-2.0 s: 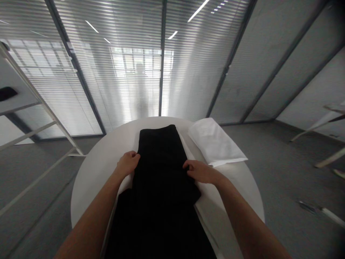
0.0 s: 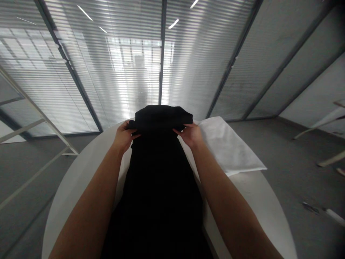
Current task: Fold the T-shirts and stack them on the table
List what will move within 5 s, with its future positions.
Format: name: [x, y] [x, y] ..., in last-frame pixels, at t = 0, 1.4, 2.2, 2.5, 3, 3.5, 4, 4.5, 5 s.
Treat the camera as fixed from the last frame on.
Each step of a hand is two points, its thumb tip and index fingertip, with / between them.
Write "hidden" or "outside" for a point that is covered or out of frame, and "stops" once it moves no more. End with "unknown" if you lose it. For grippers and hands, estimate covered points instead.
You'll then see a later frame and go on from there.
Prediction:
black T-shirt: [159, 183] [158, 193] [159, 193] [158, 193] [157, 195] [158, 195] [159, 194] [158, 192] [157, 186]
left hand: [137, 130]/[135, 123] [140, 137]/[135, 138] [141, 135]/[140, 131] [139, 135]/[138, 132] [154, 145]/[152, 136] [145, 140]/[141, 134] [143, 136]/[137, 126] unknown
right hand: [183, 123]/[181, 117] [176, 139]/[176, 136] [177, 136]/[176, 131] [174, 136]/[176, 132] [160, 141]/[164, 133] [172, 140]/[178, 134] [173, 140]/[179, 140] [173, 134]/[175, 130] [180, 123]/[180, 120]

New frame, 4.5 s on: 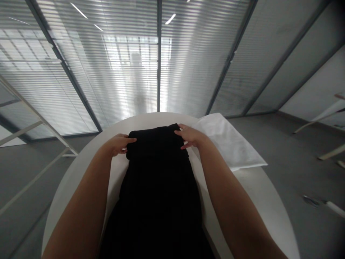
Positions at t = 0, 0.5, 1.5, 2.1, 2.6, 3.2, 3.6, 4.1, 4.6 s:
black T-shirt: [158, 191] [156, 186] [154, 187] [153, 195] [153, 197] [154, 195] [154, 189] [159, 174] [155, 167]
right hand: [172, 132]/[173, 128] [179, 121]/[179, 118] [182, 130]/[179, 123] [182, 144]/[176, 145] [166, 137]/[168, 136] [167, 136]/[170, 136] [168, 137]/[169, 132] [176, 128]/[176, 124] [175, 134]/[175, 129]

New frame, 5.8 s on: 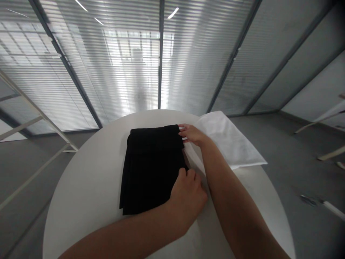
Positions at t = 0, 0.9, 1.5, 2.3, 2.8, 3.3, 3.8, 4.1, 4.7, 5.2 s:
black T-shirt: [154, 169] [157, 172] [157, 171] [153, 150] [153, 168] [155, 171] [155, 169] [155, 167] [155, 168] [157, 159]
left hand: [201, 191]/[197, 190] [139, 129]/[137, 131] [136, 137]/[127, 138] [126, 126]/[122, 123] [108, 136]/[109, 135] [140, 151]/[134, 149] [132, 149]/[128, 154] [130, 147]/[123, 155] [131, 152]/[130, 152] [133, 142]/[130, 143]
right hand: [179, 135]/[176, 126] [173, 135]/[173, 132] [172, 132]/[174, 127] [176, 126]/[178, 119] [189, 138]/[188, 134] [175, 147]/[176, 146] [179, 143]/[176, 141] [183, 143]/[179, 141] [179, 143]/[176, 140] [183, 137]/[181, 135]

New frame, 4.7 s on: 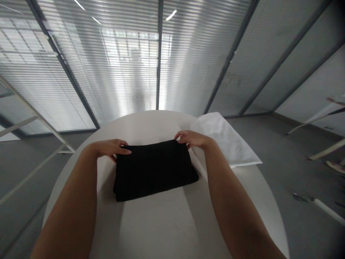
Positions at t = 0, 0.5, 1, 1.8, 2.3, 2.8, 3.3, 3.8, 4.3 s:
black T-shirt: [154, 168] [156, 159] [157, 162] [161, 166] [162, 166] [160, 166] [159, 162] [155, 167] [157, 171]
left hand: [131, 152]/[129, 152] [133, 142]/[129, 143] [153, 144]/[146, 143] [149, 164]/[142, 148] [152, 169]/[147, 152] [134, 158]/[128, 149] [123, 154]/[125, 143] [121, 154]/[125, 147] [121, 155]/[124, 150]
right hand: [178, 143]/[175, 140] [182, 137]/[179, 136] [162, 140]/[161, 139] [181, 155]/[181, 147] [190, 150]/[186, 145] [186, 156]/[182, 145] [198, 145]/[193, 141] [188, 157]/[190, 146] [193, 182]/[183, 158]

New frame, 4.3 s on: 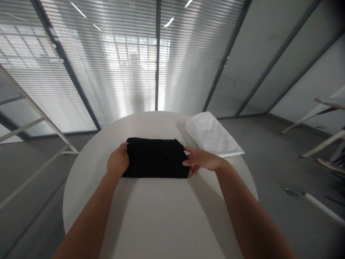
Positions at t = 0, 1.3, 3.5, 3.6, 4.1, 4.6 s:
black T-shirt: [156, 158] [155, 157] [216, 131] stops
left hand: [126, 147]/[128, 143] [138, 151]/[133, 142] [125, 153]/[124, 147] [126, 154]/[125, 147] [144, 180]/[142, 164] [144, 193]/[139, 174]
right hand: [184, 164]/[177, 149] [172, 148]/[176, 145] unknown

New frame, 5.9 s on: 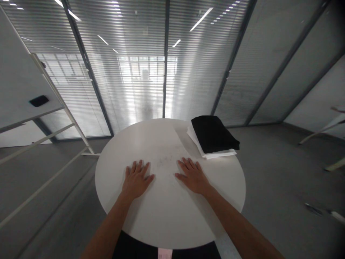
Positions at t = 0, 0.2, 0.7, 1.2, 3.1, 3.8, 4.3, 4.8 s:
black T-shirt: [213, 134] [213, 134] [213, 134] [213, 134] [213, 134] [213, 134] [210, 133] [213, 112]
left hand: [152, 176]/[149, 164] [152, 176]/[149, 163] [152, 176]/[148, 163] [152, 176]/[148, 164] [151, 177]/[148, 166] [150, 176]/[148, 166] [150, 176]/[148, 166] [170, 152]/[167, 144]

